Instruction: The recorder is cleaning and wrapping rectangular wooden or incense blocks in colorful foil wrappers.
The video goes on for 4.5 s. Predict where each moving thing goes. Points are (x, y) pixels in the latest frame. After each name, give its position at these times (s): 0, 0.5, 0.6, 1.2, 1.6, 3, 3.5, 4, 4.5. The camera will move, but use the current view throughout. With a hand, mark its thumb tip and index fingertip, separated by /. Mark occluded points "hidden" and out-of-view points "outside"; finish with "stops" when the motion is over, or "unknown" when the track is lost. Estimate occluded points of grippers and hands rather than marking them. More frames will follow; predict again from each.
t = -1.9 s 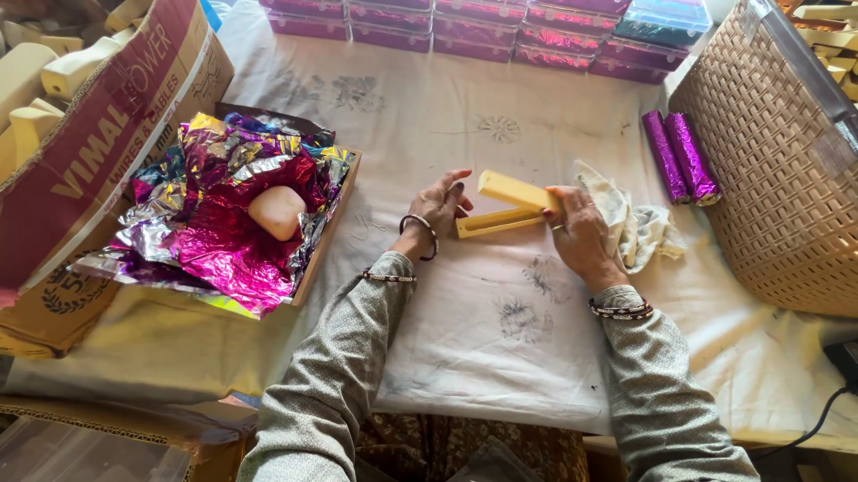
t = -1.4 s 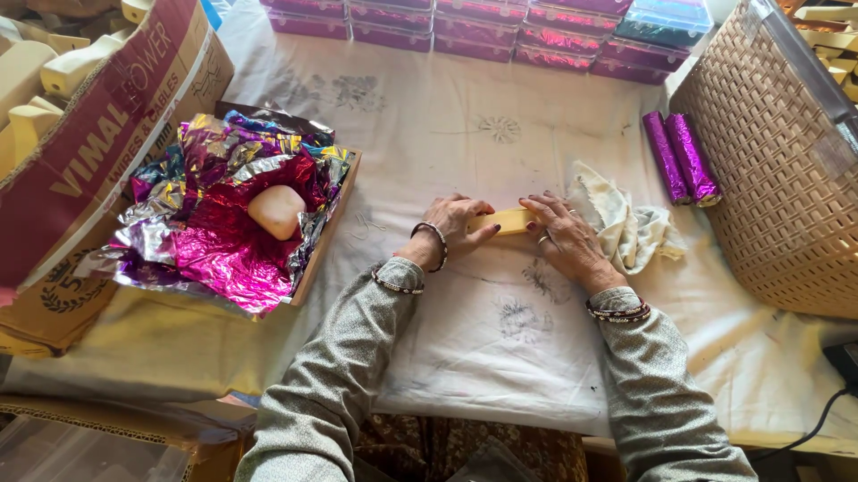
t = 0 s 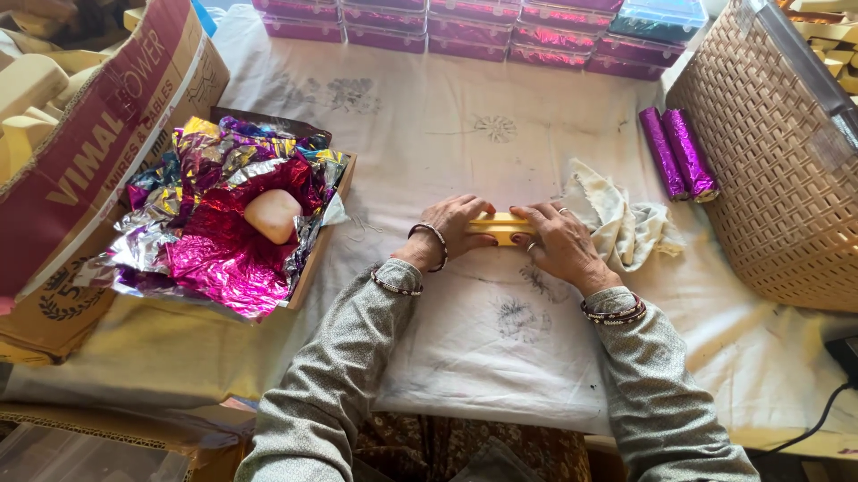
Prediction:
left hand: (493, 240)/(489, 211) (496, 221)/(496, 187) (483, 192)/(482, 169) (504, 210)/(500, 177) (517, 233)/(509, 224) (485, 214)/(481, 190) (516, 235)/(525, 203) (536, 265)/(543, 217) (539, 259)/(538, 223)
right hand: (518, 240)/(513, 208) (528, 218)/(524, 192) (552, 197)/(538, 180) (495, 245)/(498, 208) (484, 259)/(480, 245) (491, 252)/(501, 203) (505, 242)/(506, 225) (505, 244)/(503, 235) (505, 241)/(505, 240)

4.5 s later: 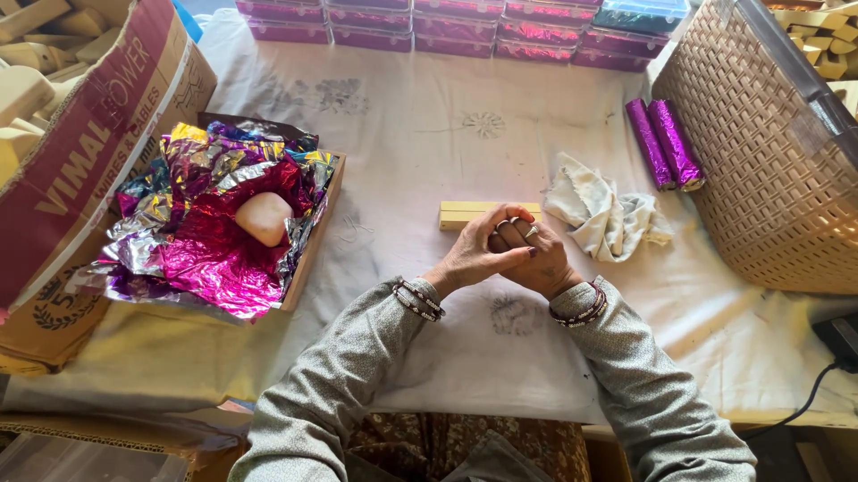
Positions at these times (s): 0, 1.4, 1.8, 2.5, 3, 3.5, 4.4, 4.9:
left hand: (529, 255)/(527, 220) (524, 261)/(525, 233) (530, 270)/(525, 232) (529, 269)/(526, 228) (412, 166)/(439, 173) (447, 177)/(454, 183) (330, 190)/(329, 183) (233, 190)/(225, 185)
right hand: (496, 238)/(495, 238) (487, 261)/(498, 259) (492, 268)/(492, 251) (492, 271)/(491, 255) (457, 278)/(453, 247) (460, 280)/(481, 274) (467, 268)/(492, 266) (468, 268)/(491, 268)

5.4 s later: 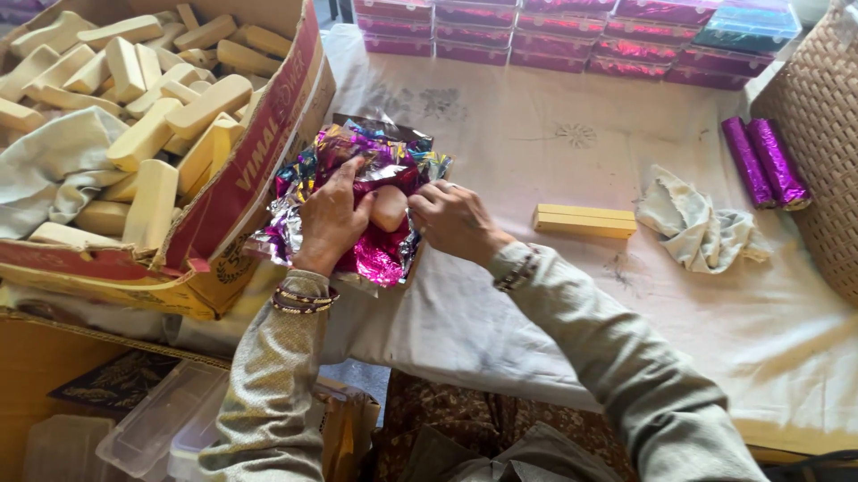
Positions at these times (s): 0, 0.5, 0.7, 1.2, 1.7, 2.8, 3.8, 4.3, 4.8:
smooth pale pink stone: (386, 208) (386, 208) (386, 208) (387, 209) (388, 211) (340, 186) (355, 202) stops
magenta foil sheet: (373, 238) (373, 238) (372, 241) (375, 244) (378, 241) (360, 251) (411, 290) (495, 285) (515, 234)
left hand: (371, 190)/(359, 161) (376, 202)/(362, 187) (369, 200)/(363, 185) (389, 209)/(374, 205) (402, 234)/(382, 193) (351, 188)/(317, 173) (365, 212)/(347, 188) (485, 165)/(463, 149) (501, 202)/(499, 171)
right hand: (417, 216)/(413, 205) (381, 234)/(389, 189) (392, 223)/(397, 187) (397, 195)/(393, 187) (403, 176)/(405, 175) (404, 250)/(390, 239) (492, 266)/(486, 258) (545, 208)/(547, 205) (570, 195)/(575, 184)

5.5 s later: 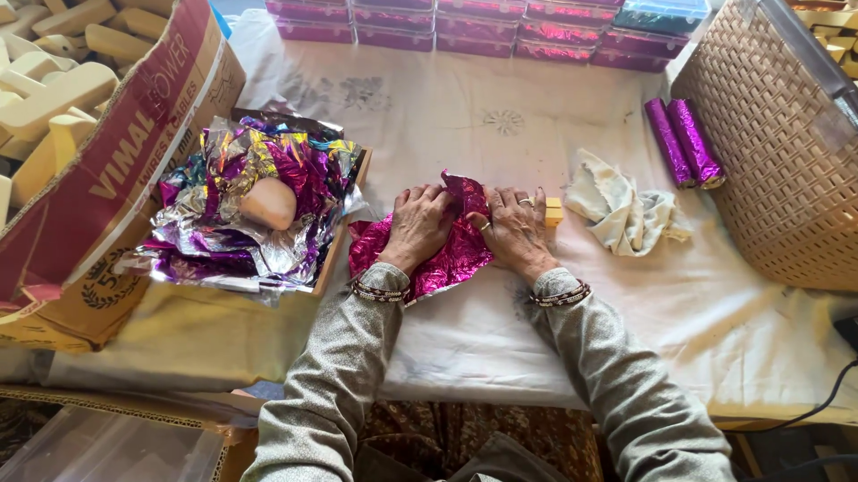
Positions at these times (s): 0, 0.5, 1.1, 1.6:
yellow wooden box with lid: (517, 212) (517, 210) (529, 204) (531, 191)
magenta foil sheet: (429, 241) (429, 239) (427, 235) (420, 225)
left hand: (454, 214)/(453, 199) (447, 212)/(446, 196) (473, 238)/(460, 200) (473, 233)/(471, 208)
right hand: (467, 216)/(486, 187) (489, 217)/(495, 191) (515, 220)/(533, 192) (524, 206)/(546, 183)

